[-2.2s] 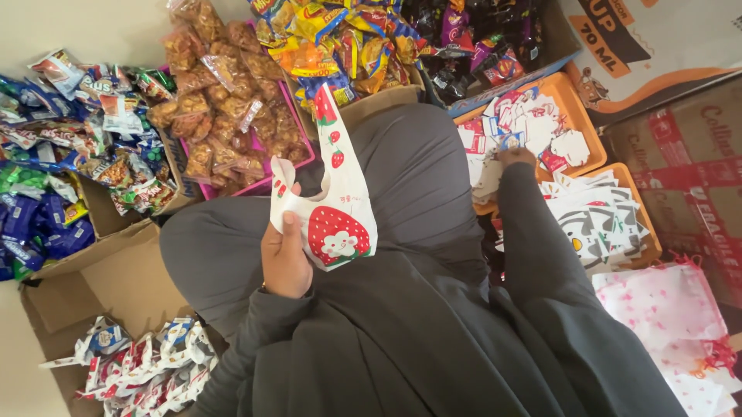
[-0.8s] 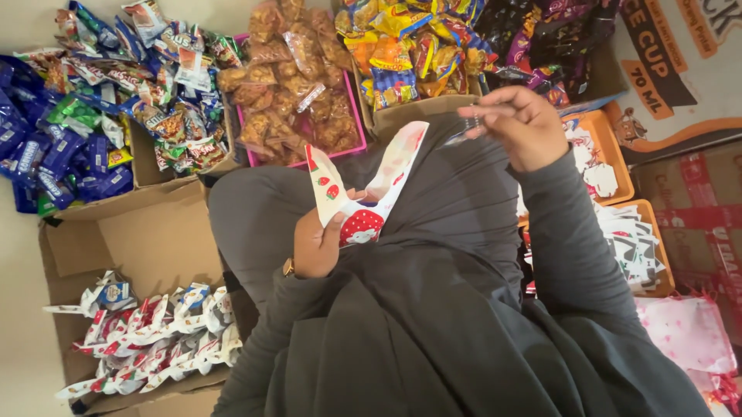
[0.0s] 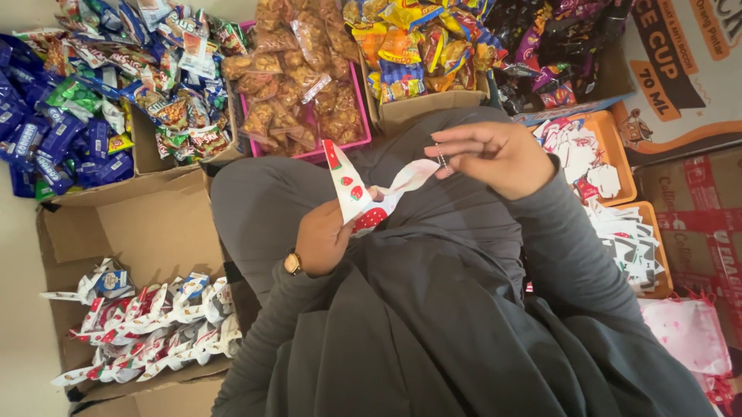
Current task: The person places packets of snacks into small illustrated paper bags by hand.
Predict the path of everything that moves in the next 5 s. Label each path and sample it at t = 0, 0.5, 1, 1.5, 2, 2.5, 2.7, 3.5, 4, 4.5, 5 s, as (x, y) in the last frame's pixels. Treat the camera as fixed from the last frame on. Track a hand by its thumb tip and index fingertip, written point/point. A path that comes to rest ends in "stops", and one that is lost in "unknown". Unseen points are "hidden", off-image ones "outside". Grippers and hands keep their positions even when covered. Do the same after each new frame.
small blue gift tag: (442, 155) (445, 158) (449, 166) (441, 181) (433, 197) (428, 200) (423, 209) (410, 218) (405, 228) (405, 223) (409, 219)
left hand: (366, 212)/(366, 198) (368, 212)/(371, 198) (367, 210)/(367, 196) (366, 213)/(373, 201) (352, 210)/(363, 196) (345, 213)/(359, 192) (342, 216)/(356, 191) (331, 211)/(347, 183) (325, 201)/(345, 185) (332, 188)/(314, 162) (367, 202)/(360, 178)
right hand: (450, 165)/(431, 134) (439, 165)/(434, 146) (439, 179)/(436, 160) (438, 182)/(434, 129) (437, 190)/(426, 125) (423, 212)/(410, 169) (427, 188)/(433, 159) (397, 212)/(404, 130) (389, 214)/(385, 160) (384, 193)/(382, 159) (390, 177)/(384, 155)

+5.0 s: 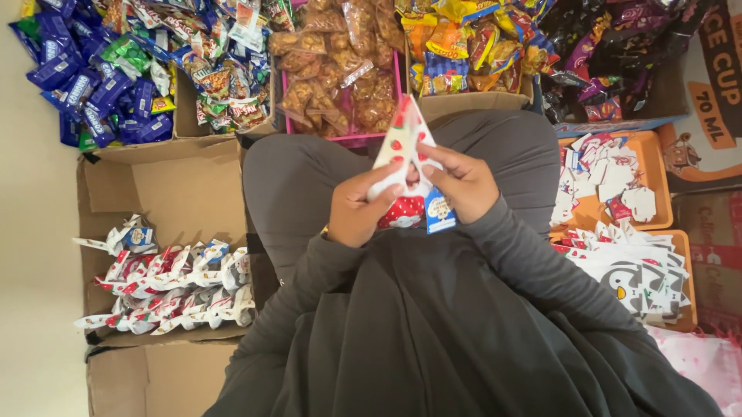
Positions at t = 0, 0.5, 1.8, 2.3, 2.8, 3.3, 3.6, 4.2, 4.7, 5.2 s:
white strawberry-print bag: (402, 203) (411, 202) (406, 208) (393, 197) (403, 201) (416, 206) (397, 210) (376, 210) (322, 229) (133, 211)
small blue gift tag: (439, 212) (434, 213) hidden hidden (414, 216) (436, 216) (420, 194) (392, 221) (332, 218) (140, 208)
left hand: (401, 190)/(397, 164) (394, 206)/(402, 210) (392, 178)/(408, 161) (371, 160)/(371, 146) (407, 196)/(400, 168) (421, 196)/(420, 196) (395, 179)/(407, 172) (371, 180)/(377, 198) (318, 206)/(323, 191) (136, 205)/(127, 203)
right hand: (425, 168)/(421, 145) (426, 177)/(424, 155) (419, 191)/(407, 182) (417, 216)/(413, 209) (412, 206)/(406, 203) (412, 185)/(415, 152) (408, 189)/(401, 161) (396, 240)/(384, 156) (387, 230)/(360, 163) (436, 123)/(432, 84)

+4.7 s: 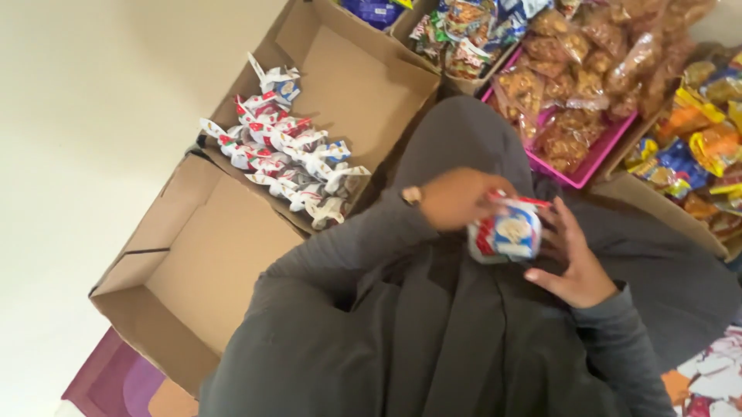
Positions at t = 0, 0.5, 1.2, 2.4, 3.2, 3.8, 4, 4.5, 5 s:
white strawberry-print bag: (499, 232) (320, 77) (305, 96) stops
small blue gift tag: (516, 231) (324, 77) (311, 101) stops
white penguin-print bag: hidden hidden hidden outside outside outside outside outside (586, 220)
left hand: (502, 206)/(512, 196) (313, 65)/(308, 58) (296, 93)/(291, 88) (477, 100)/(477, 91) (489, 96)/(484, 88) (488, 98)/(485, 89) (487, 97)/(484, 89) (575, 206)/(572, 215) (581, 213)/(545, 214)
right hand: (532, 272)/(560, 198) (647, 216)/(684, 183) (643, 213)/(669, 188) (619, 416)/outside outside outside outside (733, 389)/(740, 367) (597, 288)/(607, 279)

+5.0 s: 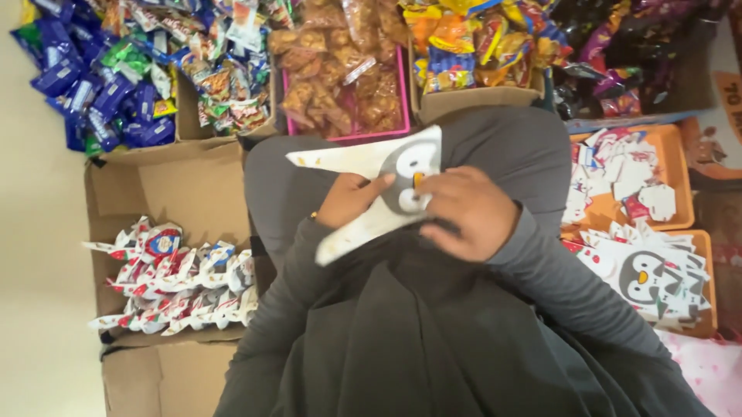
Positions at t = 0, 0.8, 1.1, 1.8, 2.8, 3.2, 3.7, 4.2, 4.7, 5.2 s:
white penguin-print bag: (394, 183) (363, 191) (387, 197) (372, 211) (311, 191) (297, 180) (329, 193) (298, 213) (310, 183) (354, 191)
clear packet of brown snacks: hidden hidden hidden hidden (339, 122) (340, 123) (342, 137) (363, 151) (370, 106) (373, 175)
left hand: (394, 177)/(376, 195) (394, 203)/(383, 165) (372, 199)/(369, 175) (383, 199)/(379, 158) (301, 160)/(314, 142) (286, 150)/(303, 133) (311, 166)/(332, 141) (273, 176)/(297, 158) (294, 143)/(310, 123) (324, 161)/(342, 138)
right hand: (427, 237)/(432, 222) (383, 218)/(391, 216) (389, 215)/(400, 213) (395, 208)/(385, 190) (352, 144)/(342, 129) (345, 119)/(333, 108) (391, 98)/(388, 87) (361, 164)/(354, 153) (391, 99)/(392, 95) (383, 187)/(372, 159)

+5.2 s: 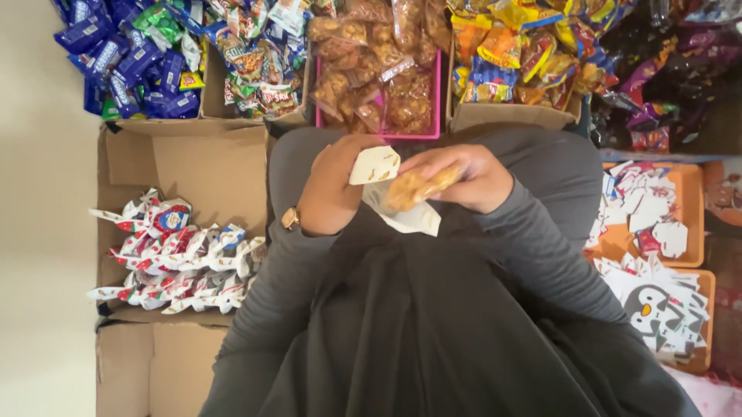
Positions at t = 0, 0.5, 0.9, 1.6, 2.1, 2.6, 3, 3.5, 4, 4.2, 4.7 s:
white penguin-print bag: (392, 197) (398, 246) (393, 269) (385, 272) (374, 251) (338, 183) (306, 159) (311, 171) (315, 204) (311, 206) (321, 229)
clear packet of brown snacks: (420, 185) (395, 262) hidden hidden (372, 245) (327, 180) (300, 145) (300, 152) hidden hidden hidden
blue snack packet: hidden hidden hidden hidden (248, 63) (248, 63) (259, 62) (223, 49) (240, 176) (265, 229) (292, 209)
left hand: (367, 162)/(387, 141) (381, 228)/(411, 200) (380, 245)/(413, 216) (374, 240)/(402, 216) (356, 214)/(375, 195) (263, 115)/(280, 108) (248, 67)/(238, 63) (236, 63)/(223, 61) (218, 178)/(195, 139) (254, 239)/(252, 201) (285, 219)/(279, 196)
right hand: (424, 197)/(420, 168) (408, 253)/(418, 243) (399, 276)/(405, 266) (395, 272)/(369, 262) (389, 255)/(369, 253) (343, 207)/(326, 188) (311, 179)/(290, 163) (314, 189)/(298, 164) (317, 206)/(302, 189) (319, 224)/(304, 205) (326, 228)/(315, 220)

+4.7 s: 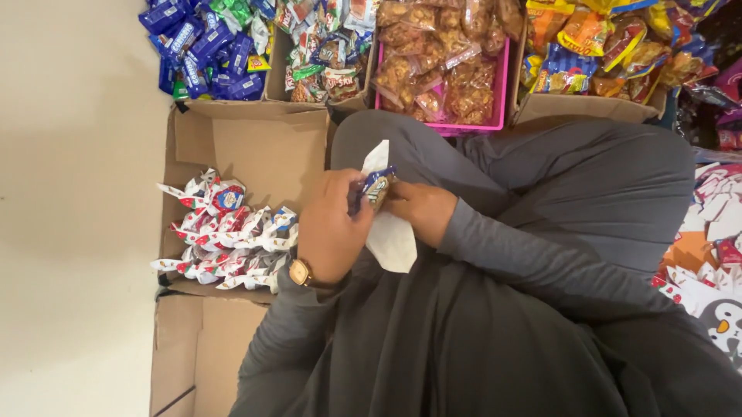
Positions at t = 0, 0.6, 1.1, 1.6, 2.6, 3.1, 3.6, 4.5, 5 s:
white penguin-print bag: (385, 214) (381, 203) (382, 208) (373, 206) (384, 209) (385, 214) (384, 213) (381, 206) (374, 203)
blue snack packet: (373, 190) (378, 199) (376, 205) (374, 212) (375, 219) hidden hidden hidden hidden
left hand: (363, 200)/(360, 176) (382, 213)/(364, 211) (383, 199)/(377, 163) (365, 184)/(392, 171) (371, 196)/(380, 151) (384, 190)/(386, 161) (387, 193)/(372, 150) (391, 186)/(379, 167) (371, 178)/(376, 164)
right hand: (390, 214)/(380, 205) (397, 210)/(390, 206) (392, 209)/(391, 205) (400, 215)/(392, 207) (391, 222)/(393, 216) (386, 220)/(391, 225) (391, 213)/(393, 212) (393, 214)/(391, 218) (398, 220)/(388, 217)

